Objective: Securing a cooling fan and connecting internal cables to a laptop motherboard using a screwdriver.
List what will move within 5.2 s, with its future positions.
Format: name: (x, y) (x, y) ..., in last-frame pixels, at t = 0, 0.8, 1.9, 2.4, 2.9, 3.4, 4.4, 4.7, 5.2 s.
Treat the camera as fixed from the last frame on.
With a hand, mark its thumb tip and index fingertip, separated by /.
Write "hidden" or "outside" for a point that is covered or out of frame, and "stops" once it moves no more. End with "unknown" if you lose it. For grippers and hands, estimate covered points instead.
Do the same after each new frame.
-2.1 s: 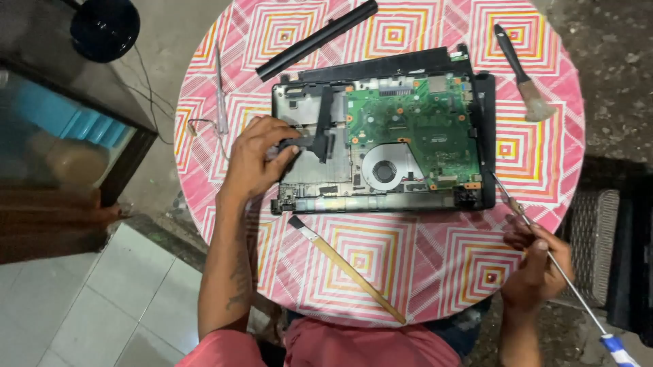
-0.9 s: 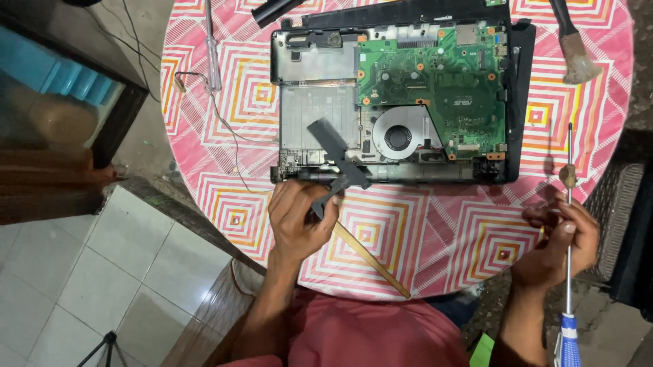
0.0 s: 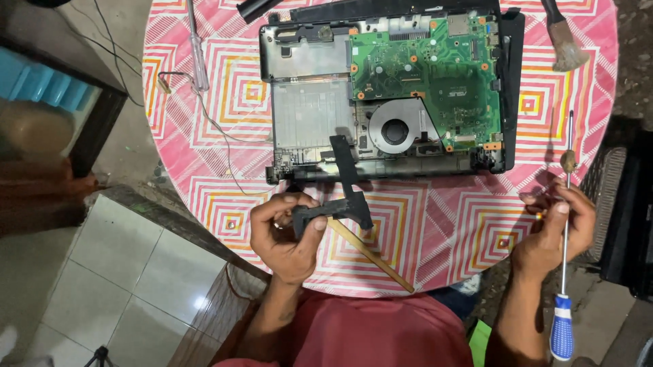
black L-shaped plastic bracket: (354, 204) (378, 122) (364, 144) (367, 146) (367, 147) (363, 147) stops
long screwdriver with blue and white handle: (565, 240) (567, 237) (568, 236) (565, 237) (566, 238) (500, 190) (430, 113) (439, 111) (439, 111)
left hand: (322, 219)/(289, 204) (359, 91)/(335, 101) (352, 129)/(352, 96) (351, 159)/(365, 127) (369, 153)/(370, 114) (361, 97)/(358, 89) (346, 110)/(358, 95) (350, 118)/(360, 102) (346, 118)/(363, 103)
right hand: (564, 203)/(560, 190) (569, 201)/(561, 188) (564, 201)/(561, 187) (560, 203)/(559, 189) (565, 204)/(561, 190) (466, 150)/(468, 146) (433, 91)/(422, 74) (388, 94)/(386, 88) (374, 95)/(375, 87)

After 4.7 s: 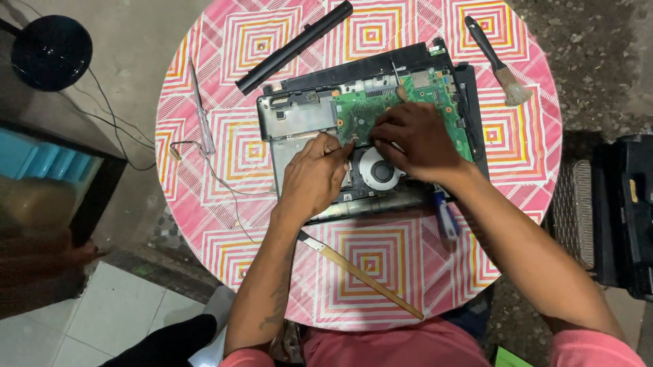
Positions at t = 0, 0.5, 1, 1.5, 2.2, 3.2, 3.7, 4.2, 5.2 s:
right hand: (376, 145)/(373, 141) (363, 146)/(363, 140) (364, 148)/(365, 141) (366, 147)/(362, 143) (366, 150)/(364, 145) (361, 154)/(362, 153) stops

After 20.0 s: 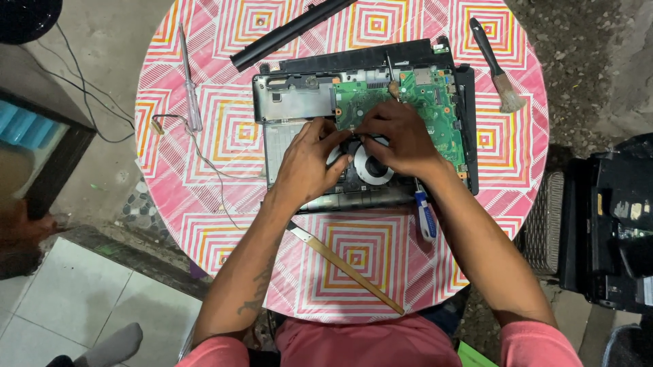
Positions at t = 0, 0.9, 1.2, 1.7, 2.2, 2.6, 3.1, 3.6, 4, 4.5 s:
left hand: (349, 158)/(350, 136) (348, 158)/(348, 137) (348, 158)/(346, 137) (341, 150)/(348, 138) (350, 177)/(349, 137) (351, 170)/(344, 138) (299, 146)/(294, 133) (303, 184)/(293, 161) (309, 188)/(295, 163) (270, 120)/(263, 113)
right hand: (360, 138)/(359, 137) (354, 133)/(361, 132) (350, 133)/(364, 131) (369, 129)/(368, 125) (441, 214)/(445, 206) (446, 218)/(448, 208) (449, 216)/(445, 210) (433, 231)/(434, 216) (439, 229)/(437, 214) (442, 220)/(438, 209)

